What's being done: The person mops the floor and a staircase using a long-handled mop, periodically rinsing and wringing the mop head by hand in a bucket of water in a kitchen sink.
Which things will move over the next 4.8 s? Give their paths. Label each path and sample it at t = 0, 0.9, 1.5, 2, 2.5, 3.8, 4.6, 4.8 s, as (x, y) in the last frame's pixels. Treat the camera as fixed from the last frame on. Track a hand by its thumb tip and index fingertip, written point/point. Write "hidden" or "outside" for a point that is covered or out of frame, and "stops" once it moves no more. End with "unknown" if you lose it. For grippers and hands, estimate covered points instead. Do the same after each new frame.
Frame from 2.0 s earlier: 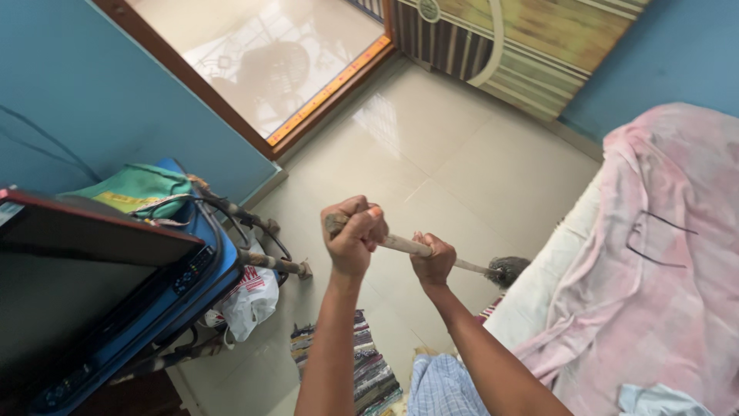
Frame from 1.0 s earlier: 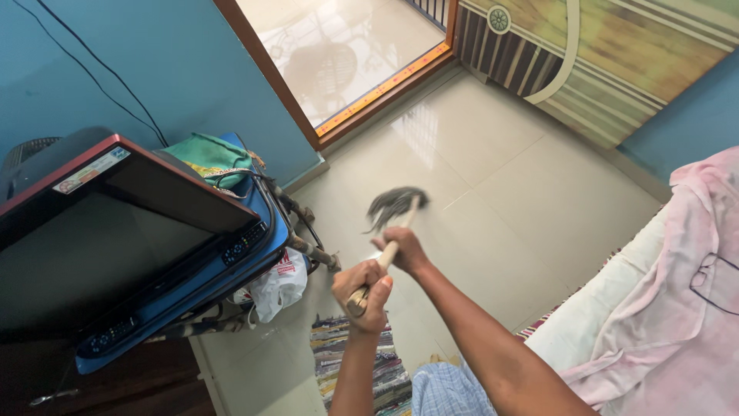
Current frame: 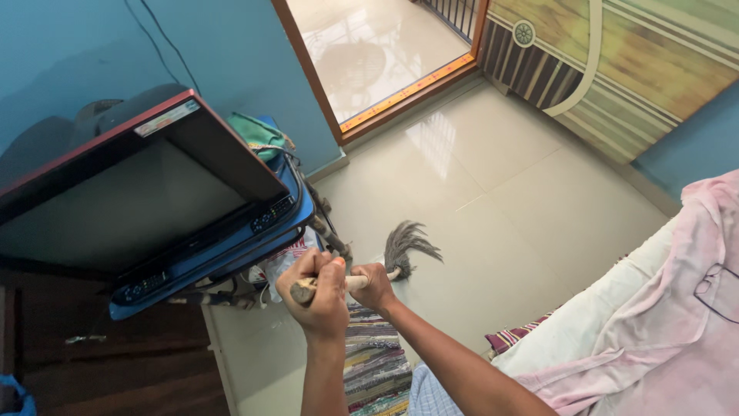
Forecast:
wooden-handled string mop: (367, 280) (399, 289) (317, 403) outside hidden hidden hidden hidden
left hand: (334, 263)/(323, 289) (419, 281)/(403, 315) outside outside unknown
right hand: (347, 281)/(360, 285) (396, 313)/(403, 316) (352, 394)/(355, 385) outside unknown

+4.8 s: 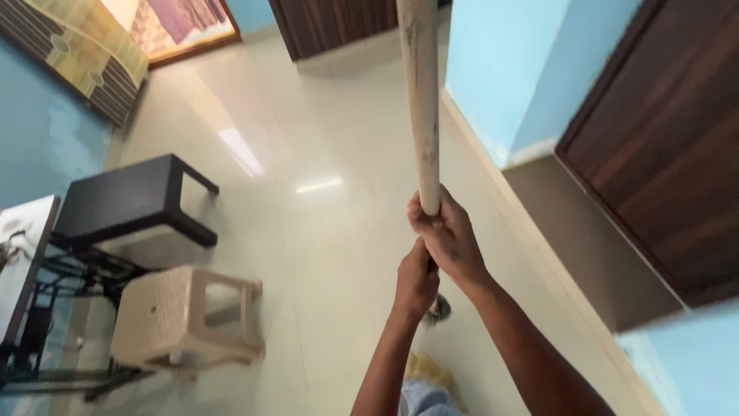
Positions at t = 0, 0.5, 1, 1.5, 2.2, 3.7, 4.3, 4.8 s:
wooden-handled string mop: (430, 199) (393, 103) (378, 41) (372, 10) outside outside outside outside
left hand: (433, 256)/(433, 242) (386, 116)/(386, 112) (332, 55)/(333, 54) (349, 48)/(348, 39) outside outside outside outside
right hand: (410, 209)/(414, 208) (388, 165)/(392, 152) (356, 66)/(355, 60) outside outside outside outside outside

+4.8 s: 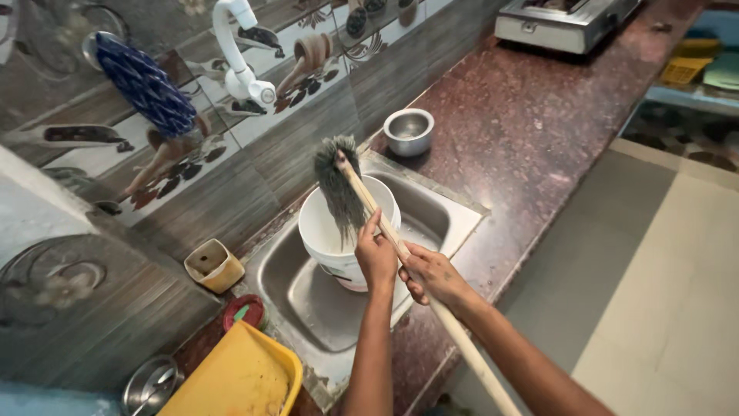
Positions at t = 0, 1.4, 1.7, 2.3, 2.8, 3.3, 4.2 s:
wooden-handled string mop: (400, 248) (404, 183) (401, 187) (388, 120) (388, 145) (389, 152) (392, 155)
left hand: (381, 237)/(379, 210) (407, 245)/(395, 265) (407, 244)/(396, 267) (415, 250)/(406, 270) stops
right hand: (408, 257)/(395, 242) (381, 219)/(384, 218) (377, 225)/(381, 225) (382, 135)/(388, 129) (371, 194)/(374, 191) (366, 205)/(370, 205) (367, 234)/(369, 233)

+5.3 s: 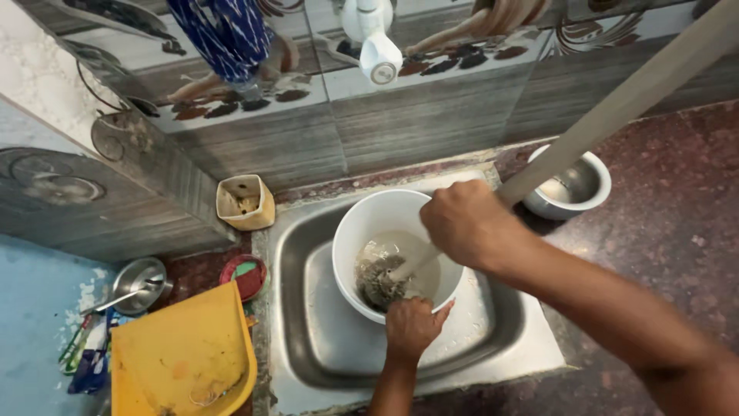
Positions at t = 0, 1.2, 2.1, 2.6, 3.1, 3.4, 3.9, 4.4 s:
wooden-handled string mop: (525, 183) (496, 185) (479, 295) (465, 296) (471, 300) (438, 316) (438, 312) (444, 307)
left hand: (454, 305)/(427, 314) (458, 295)/(434, 306) (472, 279)/(488, 280) (390, 275)/(385, 289) (391, 245)/(387, 224) (403, 225)/(395, 208) (401, 248)/(394, 241) (351, 231)/(363, 220)
right hand: (442, 229)/(451, 233) (427, 229)/(435, 229) (446, 220)/(406, 253) (452, 218)/(416, 233) (453, 217)/(413, 243) (428, 250)/(409, 260) (428, 265)/(426, 269) (437, 246)/(401, 239)

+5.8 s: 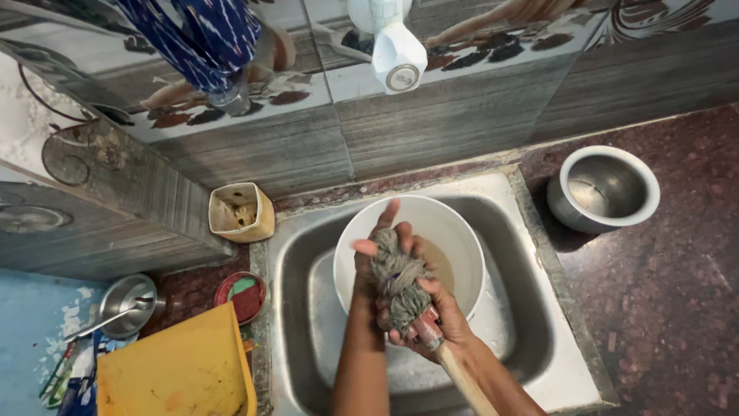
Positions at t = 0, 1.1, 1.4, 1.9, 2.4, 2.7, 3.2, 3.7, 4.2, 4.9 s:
wooden-handled string mop: (436, 344) (430, 327) (427, 342) (431, 336) (414, 351) (433, 373) outside outside outside outside
left hand: (342, 245)/(390, 205) (404, 253)/(399, 197) (424, 257)/(424, 247) (419, 254)/(412, 236) (316, 227)/(293, 218) (293, 289)/(280, 282) outside outside outside outside
right hand: (422, 278)/(390, 286) (404, 285)/(397, 273) (389, 302)/(388, 300) (394, 298)/(396, 292) (438, 377)/(413, 352) (475, 390)/(458, 374) outside outside outside outside

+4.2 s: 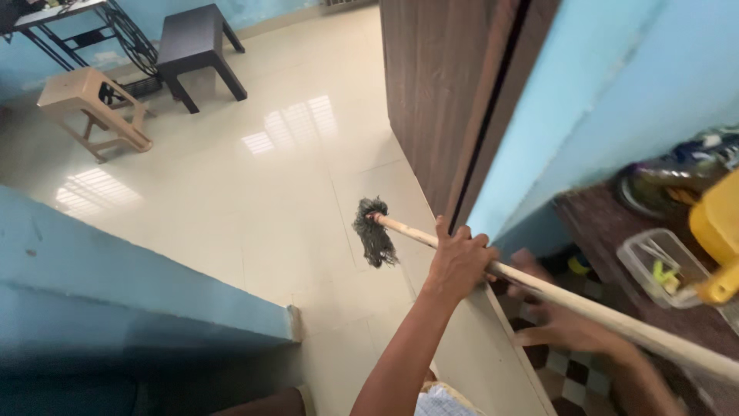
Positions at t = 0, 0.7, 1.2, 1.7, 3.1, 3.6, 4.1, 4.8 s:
wooden-handled string mop: (514, 275) (403, 267) (371, 225) (331, 206) (355, 132) (359, 106) (355, 93) (341, 92)
left hand: (480, 263)/(495, 258) (529, 321)/(531, 287) (455, 275)/(454, 243) (329, 191)/(332, 199) (330, 75)/(317, 102) (349, 108)/(345, 128) (339, 10)/(336, 32) (349, 40)/(343, 66)
right hand: (517, 337)/(510, 273) (429, 211)/(428, 209) (417, 194)/(407, 190) (338, 236)/(338, 221) (357, 150)/(363, 158) (352, 141)/(358, 137) (352, 118)/(368, 135) (347, 106)/(342, 121)

